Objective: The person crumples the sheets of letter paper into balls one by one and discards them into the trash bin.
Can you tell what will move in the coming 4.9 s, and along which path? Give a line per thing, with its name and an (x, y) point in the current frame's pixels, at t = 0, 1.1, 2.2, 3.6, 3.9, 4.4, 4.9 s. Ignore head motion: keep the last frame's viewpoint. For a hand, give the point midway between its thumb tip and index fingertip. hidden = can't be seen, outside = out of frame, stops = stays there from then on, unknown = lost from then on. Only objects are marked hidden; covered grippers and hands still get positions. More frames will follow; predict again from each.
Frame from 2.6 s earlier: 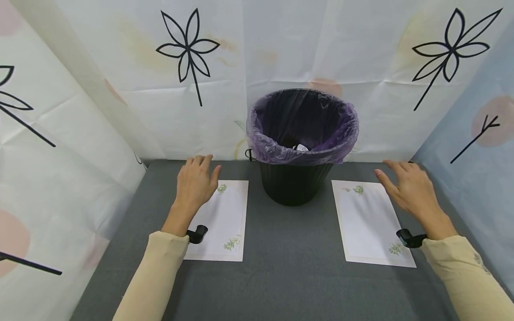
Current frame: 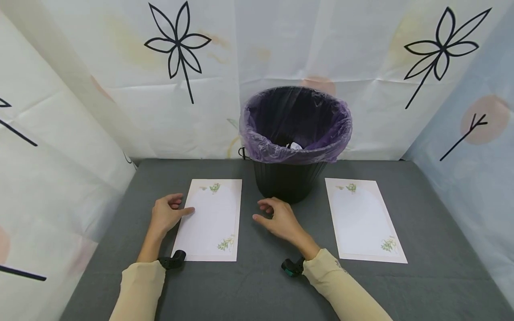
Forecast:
white floral letter paper sheet: (210, 219) (209, 219) (209, 220) (213, 217) (217, 214) (238, 209) (268, 208)
left hand: (184, 203) (186, 209) (188, 210) (188, 206) (190, 205) (204, 205) (227, 202)
right hand: (254, 212) (230, 213) (235, 211) (239, 210) (245, 209) (271, 207) (306, 203)

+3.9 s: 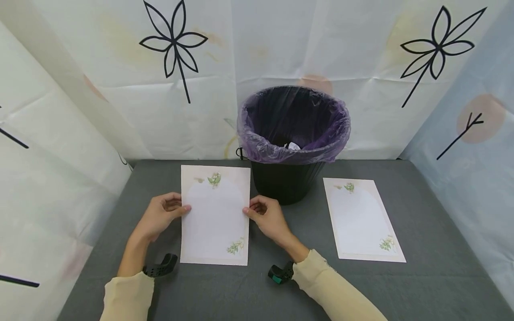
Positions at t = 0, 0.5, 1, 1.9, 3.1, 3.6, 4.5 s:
white floral letter paper sheet: (215, 215) (237, 210) (267, 209) (291, 195) (305, 169) (299, 179) (301, 180)
left hand: (187, 206) (202, 206) (225, 203) (247, 200) (237, 197) (227, 181) (228, 181)
right hand: (243, 210) (269, 208) (305, 203) (331, 194) (352, 184) (363, 178) (386, 178)

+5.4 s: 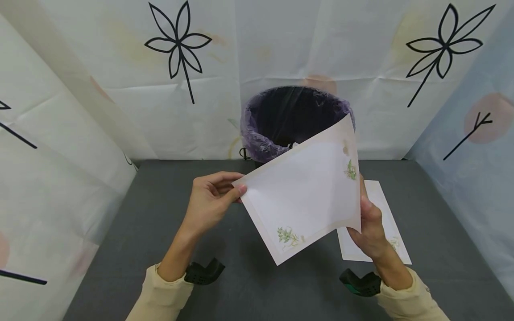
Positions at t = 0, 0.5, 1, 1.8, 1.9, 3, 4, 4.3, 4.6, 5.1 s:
white floral letter paper sheet: (304, 191) (299, 193) (305, 190) (310, 189) (310, 190) (302, 189) (289, 193) (285, 192) (287, 192) (291, 194)
left hand: (244, 185) (245, 186) (254, 190) (270, 193) (276, 194) (283, 190) (291, 203) (289, 199) (290, 202) (280, 208)

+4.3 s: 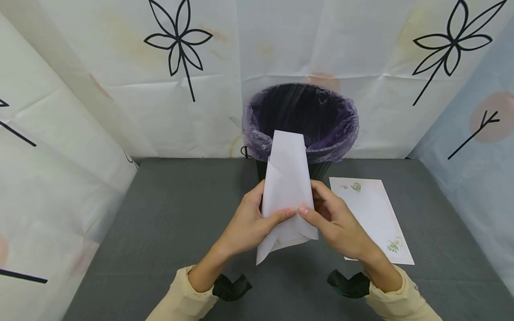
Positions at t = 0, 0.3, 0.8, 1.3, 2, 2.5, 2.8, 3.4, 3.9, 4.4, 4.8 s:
white floral letter paper sheet: (287, 193) (289, 193) (293, 195) (292, 198) (290, 194) (293, 196) (293, 197) (300, 187) (296, 187) (292, 181) (290, 176)
left hand: (291, 200) (292, 203) (282, 209) (280, 208) (276, 197) (280, 199) (281, 199) (282, 199) (289, 201) (286, 191) (285, 188)
right hand: (297, 197) (300, 203) (307, 204) (309, 201) (323, 199) (315, 197) (308, 198) (311, 188) (310, 190) (314, 191) (301, 201)

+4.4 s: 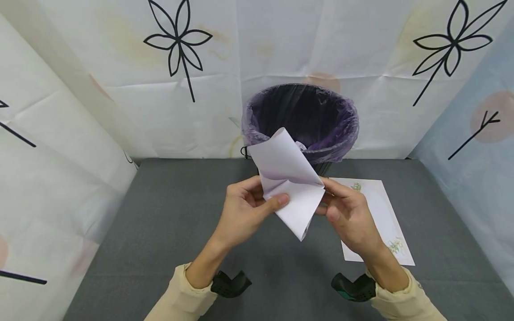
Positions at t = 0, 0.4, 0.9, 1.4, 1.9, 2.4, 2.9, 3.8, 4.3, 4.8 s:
white floral letter paper sheet: (292, 182) (289, 177) (292, 172) (302, 172) (304, 173) (299, 174) (295, 169) (302, 173) (305, 182) (304, 187)
left hand: (285, 192) (284, 188) (287, 189) (293, 191) (294, 191) (290, 186) (277, 171) (290, 185) (294, 193) (294, 197)
right hand: (313, 192) (301, 202) (301, 196) (306, 192) (307, 191) (310, 183) (311, 187) (314, 187) (312, 194) (313, 199)

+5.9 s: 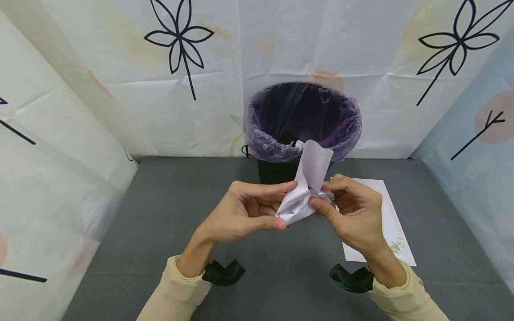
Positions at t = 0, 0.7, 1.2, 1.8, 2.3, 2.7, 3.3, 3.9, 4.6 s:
white floral letter paper sheet: (307, 187) (302, 182) (308, 189) (306, 182) (313, 177) (313, 180) (308, 189) (309, 185) (300, 189)
left hand: (288, 206) (291, 197) (287, 204) (295, 199) (300, 201) (297, 196) (293, 188) (295, 188) (291, 186)
right hand: (314, 198) (316, 190) (330, 203) (315, 197) (316, 191) (317, 184) (309, 194) (310, 191) (301, 191)

